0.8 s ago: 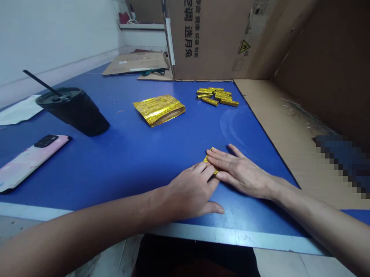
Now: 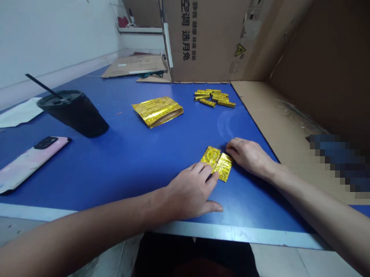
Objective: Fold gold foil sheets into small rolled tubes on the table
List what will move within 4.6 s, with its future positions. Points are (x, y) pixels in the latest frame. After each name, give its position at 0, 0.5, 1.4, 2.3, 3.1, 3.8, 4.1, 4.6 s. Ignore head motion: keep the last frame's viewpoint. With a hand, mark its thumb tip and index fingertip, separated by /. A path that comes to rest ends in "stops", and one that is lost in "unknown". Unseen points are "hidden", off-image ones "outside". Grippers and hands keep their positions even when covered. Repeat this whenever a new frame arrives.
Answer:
small folded gold foil sheet: (217, 163) (216, 163) (212, 154) stops
left hand: (224, 211)/(218, 174) (224, 209)/(218, 174) (213, 169)/(212, 166) (208, 165)/(209, 165) (206, 160)/(206, 162) (206, 158)/(202, 158) stops
right hand: (228, 150)/(226, 152) (227, 149)/(223, 148) (228, 166)/(220, 169) (224, 166)/(216, 167) (225, 161)/(221, 163) (223, 161)/(222, 163) (223, 160)/(222, 163) (221, 164)/(219, 163)

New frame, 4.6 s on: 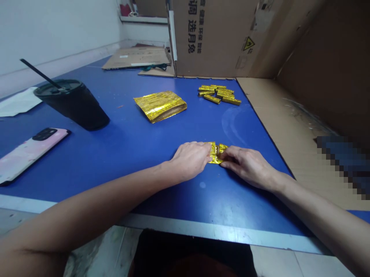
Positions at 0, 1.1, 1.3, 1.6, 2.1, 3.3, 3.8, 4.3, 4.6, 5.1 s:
left hand: (209, 157)/(206, 155) (211, 156)/(207, 156) (211, 157)/(208, 154) (209, 157)/(210, 156) (208, 173)/(204, 166) (216, 164)/(207, 152) (217, 169)/(210, 146) (215, 169)/(209, 145) (214, 170)/(208, 145) (214, 178)/(211, 153)
right hand: (224, 163)/(222, 161) (225, 158)/(224, 161) (226, 160)/(224, 162) (227, 162)/(224, 165) (228, 171)/(227, 170) (217, 197)/(217, 185) (221, 165)/(212, 151) (220, 171)/(209, 156) (217, 180)/(206, 165) (217, 186)/(207, 169)

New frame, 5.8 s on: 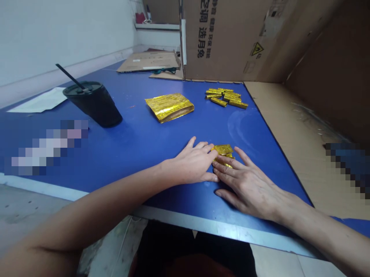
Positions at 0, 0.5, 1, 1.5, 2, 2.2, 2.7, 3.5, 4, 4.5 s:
small folded gold foil sheet: (222, 155) (222, 153) (218, 150) (218, 150) (218, 147) (219, 148) (220, 150) (221, 153) (223, 157) (233, 162)
left hand: (218, 178)/(215, 156) (217, 174)/(213, 154) (211, 162)/(209, 159) (211, 159)/(212, 160) (210, 159)/(213, 159) (213, 156)/(214, 156) (213, 147)/(217, 149) (216, 149)/(213, 148) (220, 154)/(219, 158) (230, 161)/(225, 167)
right hand: (219, 190)/(213, 176) (222, 179)/(215, 170) (231, 166)/(223, 162) (230, 163)/(221, 161) (228, 159)/(222, 161) (229, 157)/(222, 158) (230, 151)/(222, 149) (230, 149)/(227, 151) (232, 150)/(232, 140) (241, 159)/(242, 165)

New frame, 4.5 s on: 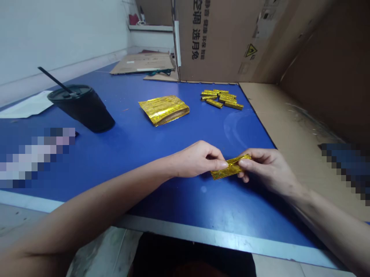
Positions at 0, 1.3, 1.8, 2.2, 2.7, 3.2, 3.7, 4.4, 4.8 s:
small folded gold foil sheet: (230, 167) (231, 174) (232, 176) (233, 172) (228, 179) (228, 182) (229, 183) (233, 179) (231, 174)
left hand: (227, 166)/(222, 172) (224, 173)/(228, 170) (233, 168)/(223, 180) (222, 176)/(215, 181) (224, 179)/(223, 183) (224, 178)/(220, 184) (229, 176)/(224, 184) (229, 173)/(224, 178) (226, 168)/(223, 174)
right hand: (237, 163)/(239, 170) (235, 163)/(237, 171) (236, 163)/(240, 171) (237, 159)/(239, 166) (233, 167)/(238, 175) (230, 170)/(234, 177) (229, 171)/(233, 176) (236, 164)/(231, 156) (237, 165)/(238, 165)

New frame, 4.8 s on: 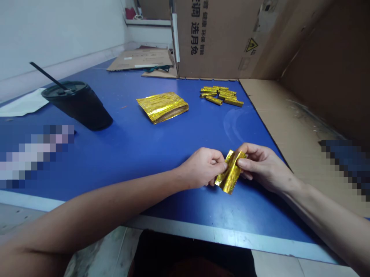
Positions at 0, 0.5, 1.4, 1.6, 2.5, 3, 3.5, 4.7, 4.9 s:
small folded gold foil sheet: (230, 172) (231, 176) (231, 178) (231, 178) (231, 178) (224, 154) (220, 159) (221, 163) (221, 163)
left hand: (226, 166)/(222, 171) (226, 171)/(223, 180) (225, 171)/(224, 179) (223, 174)/(225, 178) (234, 173)/(227, 180) (216, 151)/(219, 151) (215, 158)/(213, 160) (209, 163)/(210, 165) (209, 164)/(209, 167)
right hand: (237, 162)/(238, 162) (232, 162)/(236, 156) (233, 160)/(238, 160) (231, 161)/(236, 160) (228, 163)/(234, 163) (233, 156)/(237, 155) (230, 163)/(221, 160) (228, 168)/(225, 170) (229, 168)/(226, 172)

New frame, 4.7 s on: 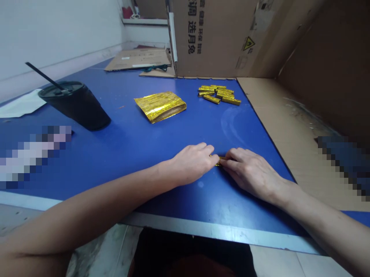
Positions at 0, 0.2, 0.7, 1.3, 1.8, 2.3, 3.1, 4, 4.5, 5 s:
small folded gold foil sheet: (219, 161) (219, 161) (219, 161) (215, 161) (214, 161) (212, 156) (215, 159) stops
left hand: (207, 161)/(207, 163) (206, 162)/(207, 165) (206, 164)/(206, 167) (211, 179)/(210, 165) (209, 193)/(209, 162) (202, 175)/(208, 153) (213, 190)/(211, 154) (219, 191)/(216, 158) (219, 191)/(217, 154) (219, 192)/(216, 151)
right hand: (226, 165)/(223, 168) (227, 166)/(224, 170) (228, 166)/(224, 171) (224, 174)/(224, 168) (228, 186)/(222, 167) (219, 200)/(216, 171) (217, 199)/(216, 169) (210, 212)/(211, 176) (218, 222)/(213, 184) (223, 194)/(217, 168)

